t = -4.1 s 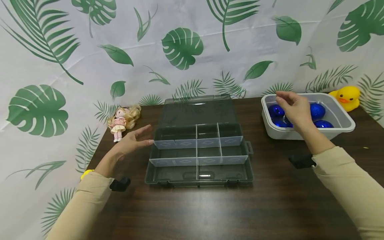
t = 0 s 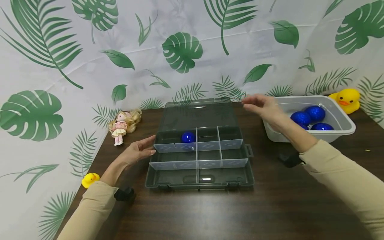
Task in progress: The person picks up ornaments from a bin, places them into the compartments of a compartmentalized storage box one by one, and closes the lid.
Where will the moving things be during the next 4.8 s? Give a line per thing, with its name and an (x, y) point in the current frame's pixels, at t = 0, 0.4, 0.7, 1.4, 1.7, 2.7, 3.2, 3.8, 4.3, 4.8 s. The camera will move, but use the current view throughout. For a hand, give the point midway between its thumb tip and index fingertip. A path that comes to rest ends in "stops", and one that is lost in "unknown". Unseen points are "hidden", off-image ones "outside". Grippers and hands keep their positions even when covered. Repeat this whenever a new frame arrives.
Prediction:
matte blue ball ornament: (279, 127) (279, 127) (278, 126) (278, 121) (275, 104) (204, 132) (209, 138) stops
shiny blue ball ornament: (302, 127) (302, 127) (302, 127) (302, 127) (302, 127) (302, 127) (302, 127) (302, 127) (302, 127) (291, 127)
right hand: (244, 105) (278, 118) (277, 124) (278, 118) (277, 101) (208, 132) (210, 130) (275, 104) (299, 121) (290, 126)

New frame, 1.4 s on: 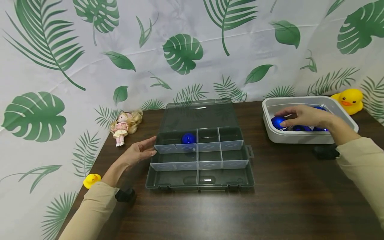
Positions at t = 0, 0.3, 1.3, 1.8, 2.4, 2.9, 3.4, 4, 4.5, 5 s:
matte blue ball ornament: (279, 122) (276, 105) (205, 133) (209, 138) stops
shiny blue ball ornament: (301, 129) (301, 129) (301, 129) (301, 129) (301, 129) (301, 129) (292, 128) (262, 110) (234, 128) (230, 136)
right hand: (279, 119) (278, 102) (208, 133) (211, 130) (276, 105) (300, 122) (292, 127) (269, 107) (237, 125) (235, 132)

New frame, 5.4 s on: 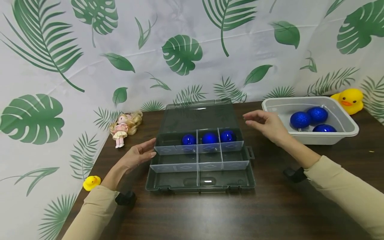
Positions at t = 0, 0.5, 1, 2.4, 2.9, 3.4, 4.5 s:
glittery blue ball ornament: (300, 120) (300, 120) (290, 120) (226, 117) (188, 146) (187, 157) (181, 158)
right hand: (248, 119) (298, 107) (296, 115) (230, 114) (189, 144) (187, 156) (313, 96)

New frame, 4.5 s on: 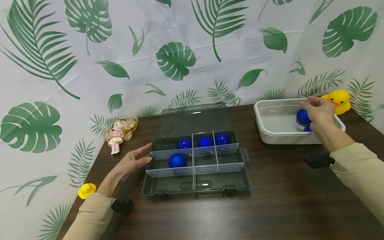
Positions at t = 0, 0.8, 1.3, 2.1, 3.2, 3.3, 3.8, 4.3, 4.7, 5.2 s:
glittery blue ball ornament: (304, 117) (298, 117) (292, 118) (229, 125) (206, 159) stops
shiny blue ball ornament: (308, 129) (308, 129) (308, 129) (308, 129) (308, 129) (308, 129) (308, 129) (308, 129) (310, 129) (301, 122)
right hand: (302, 98) (306, 110) (295, 113) (234, 123) (219, 138) (234, 125) (296, 112) (307, 120) (304, 126) (296, 115)

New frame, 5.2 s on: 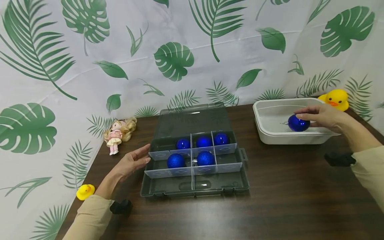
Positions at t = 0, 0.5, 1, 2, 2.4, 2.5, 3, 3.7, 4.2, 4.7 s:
shiny blue ball ornament: (299, 122) (250, 129) (228, 152) (222, 138) stops
translucent gray storage box lid: (192, 120) (192, 120) (192, 120) (192, 120) (192, 120) (192, 120) (192, 122) (186, 99) (187, 128) (191, 139)
left hand: (152, 152) (152, 152) (152, 152) (147, 136) (151, 127) (152, 127) (156, 128) (149, 116) (144, 131) (152, 143)
right hand: (294, 114) (251, 122) (229, 149) (235, 117) (232, 118) (229, 120) (231, 120) (231, 106) (236, 117) (235, 136)

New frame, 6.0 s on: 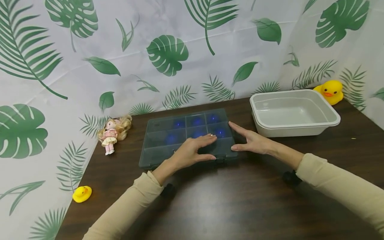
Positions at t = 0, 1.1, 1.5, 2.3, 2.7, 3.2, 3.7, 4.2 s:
right hand: (231, 134) (229, 165) (227, 166) (228, 166) (229, 166) (229, 166) (226, 168) (221, 163)

